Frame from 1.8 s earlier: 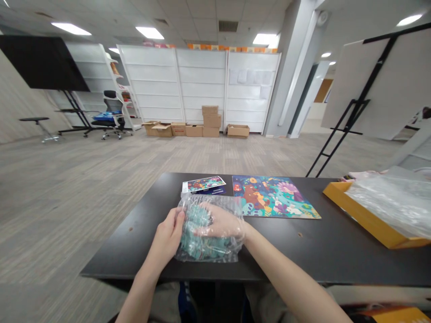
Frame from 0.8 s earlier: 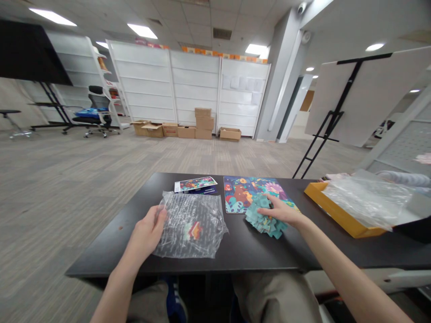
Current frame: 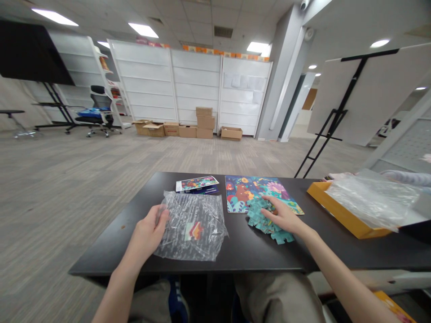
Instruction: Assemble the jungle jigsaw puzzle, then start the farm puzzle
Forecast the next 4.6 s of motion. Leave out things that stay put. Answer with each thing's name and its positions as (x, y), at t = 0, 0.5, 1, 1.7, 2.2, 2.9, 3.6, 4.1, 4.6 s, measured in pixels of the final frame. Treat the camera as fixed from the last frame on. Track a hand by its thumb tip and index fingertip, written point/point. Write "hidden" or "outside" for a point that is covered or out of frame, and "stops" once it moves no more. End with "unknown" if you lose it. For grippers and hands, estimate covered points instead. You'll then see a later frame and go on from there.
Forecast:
clear plastic bag: (192, 226) (192, 227) (192, 227) (172, 226) (206, 191) (395, 178) (390, 191) (339, 180) (339, 180)
mint puzzle piece with red roof: (194, 231) (194, 231) (195, 232) (230, 232) (235, 232) stops
left hand: (167, 211)/(166, 209) (168, 211)/(167, 210) (166, 211)/(168, 208) (144, 209)/(149, 208) (186, 192)/(184, 195) (236, 192)/(228, 186) (221, 190)/(216, 186) (190, 193)/(188, 189) (189, 199)/(190, 199)
right hand: (263, 210)/(260, 198) (263, 206)/(261, 196) (213, 238)/(202, 236) (235, 241)/(232, 234) (223, 244)/(226, 210) (384, 182)/(387, 183) (353, 197)/(350, 200) (344, 197)/(341, 198) (261, 178)/(257, 177)

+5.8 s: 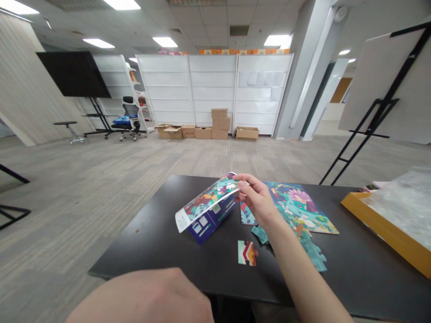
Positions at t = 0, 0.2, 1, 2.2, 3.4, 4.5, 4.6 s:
mint puzzle piece with red roof: (247, 253) (247, 253) (247, 253) (247, 253) (248, 253) (232, 239) (232, 238)
folded puzzle picture leaflet: (209, 205) (211, 199) (194, 183) (205, 201) stops
left hand: outside outside/(250, 286) (193, 206)/(193, 186) (189, 201)/(183, 189) (256, 277)/(254, 250) (234, 246)/(238, 233) (233, 242)/(238, 233)
right hand: (237, 183)/(234, 181) (245, 185)/(243, 177) (235, 202)/(230, 195) (246, 207)/(246, 200) (289, 201)/(288, 202) (274, 217)/(276, 211) (274, 217)/(275, 211)

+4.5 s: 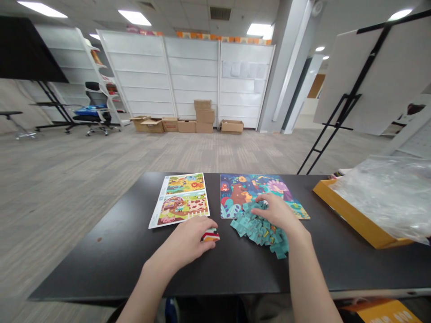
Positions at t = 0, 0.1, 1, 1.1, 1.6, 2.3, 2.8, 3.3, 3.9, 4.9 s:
mint puzzle piece with red roof: (211, 236) (210, 235) (208, 237) (208, 235) (203, 236) (199, 235) (190, 238) (193, 243) stops
red-striped blue and yellow puzzle piece: hidden hidden hidden hidden hidden (209, 237) (218, 244) stops
left hand: (213, 242)/(217, 229) (212, 239)/(217, 229) (213, 240)/(215, 228) (212, 237)/(214, 226) (210, 233)/(209, 216) (202, 230)/(203, 216) (194, 232)/(197, 216) (203, 224)/(198, 213) (209, 218)/(204, 210) (211, 216)/(213, 215)
right hand: (253, 209)/(255, 203) (253, 209)/(255, 203) (250, 210)/(253, 203) (251, 210)/(253, 202) (250, 207)/(251, 202) (216, 233)/(215, 238) (223, 257)/(215, 248) (249, 206)/(249, 198) (250, 205)/(249, 203) (238, 216)/(240, 212)

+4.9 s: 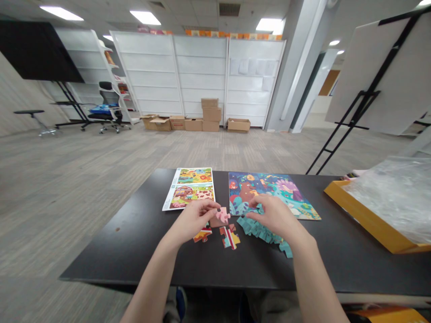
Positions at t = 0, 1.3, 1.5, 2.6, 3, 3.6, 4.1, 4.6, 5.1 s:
orange and purple puzzle piece: hidden (240, 214) (238, 212) (221, 218) (221, 219) (221, 219) hidden hidden hidden
lime and cream puzzle piece: hidden hidden hidden hidden (250, 220) (244, 224) (231, 218) (236, 238) (238, 244)
left hand: (221, 211)/(223, 211) (218, 222)/(222, 220) (222, 214)/(224, 213) (211, 226)/(215, 227) (212, 220)/(216, 219) (221, 212)/(222, 215) (231, 214)/(226, 203) (235, 231)/(241, 227) (233, 231)/(236, 227)
right hand: (247, 213)/(249, 209) (248, 217)/(243, 211) (245, 212)/(241, 207) (254, 229)/(251, 216) (254, 226)/(253, 215) (248, 223)/(255, 224) (240, 220)/(237, 215) (254, 222)/(251, 212) (255, 221)/(251, 211)

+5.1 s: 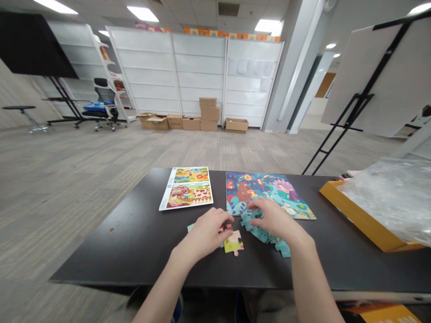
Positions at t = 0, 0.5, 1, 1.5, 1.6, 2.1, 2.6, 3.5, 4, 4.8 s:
red-orange puzzle piece: (248, 215) (241, 208) (266, 222) (329, 235) (328, 235) (333, 235) stops
yellow-green patterned puzzle piece: hidden hidden hidden hidden hidden hidden hidden (257, 202) (252, 203) (240, 208)
left hand: (230, 231)/(233, 227) (236, 214)/(237, 215) (255, 224)/(258, 219) (244, 227)/(242, 217) (242, 224)/(241, 214) (238, 217)/(238, 214) (238, 216)/(237, 214) (236, 221)/(237, 214) (240, 218)/(241, 210) (235, 212)/(238, 204)
right hand: (252, 221)/(248, 211) (246, 208)/(246, 210) (274, 225)/(271, 223) (330, 243)/(329, 240) (328, 239)/(326, 237) (297, 216)/(298, 205) (293, 214)/(296, 203) (253, 205)/(256, 197) (253, 207)/(252, 198) (257, 197)/(258, 196)

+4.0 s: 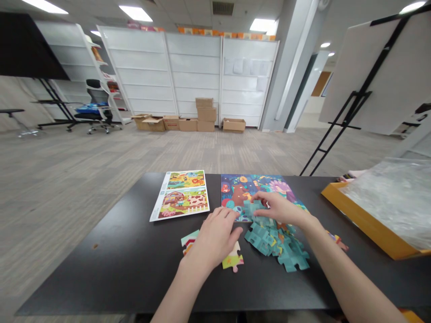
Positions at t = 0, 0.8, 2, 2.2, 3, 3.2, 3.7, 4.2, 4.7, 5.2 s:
yellow-green patterned puzzle piece: (252, 210) (238, 217) (239, 232) stops
red barn window puzzle piece: hidden hidden (225, 219) (230, 231) (236, 238) stops
pale mint puzzle piece: hidden (264, 218) (264, 218) (263, 218) (258, 212) (244, 221) (220, 227) (213, 229) stops
teal-backed puzzle piece: hidden hidden hidden hidden hidden hidden (266, 218) (266, 216) (250, 210) (227, 207)
left hand: (239, 228)/(240, 218) (233, 222)/(236, 212) (225, 223)/(231, 221) (226, 234)/(234, 231) (224, 222)/(228, 219) (237, 223)/(237, 211) (215, 219)/(220, 217) (206, 222)/(209, 221) (225, 223)/(225, 216) (222, 209)/(221, 206)
right hand: (253, 214)/(251, 205) (258, 205)/(259, 204) (258, 207)/(259, 207) (262, 222)/(260, 211) (256, 209)/(257, 205) (246, 219)/(248, 216) (263, 215)/(264, 211) (264, 217)/(265, 209) (254, 207)/(255, 201) (253, 204)/(254, 202)

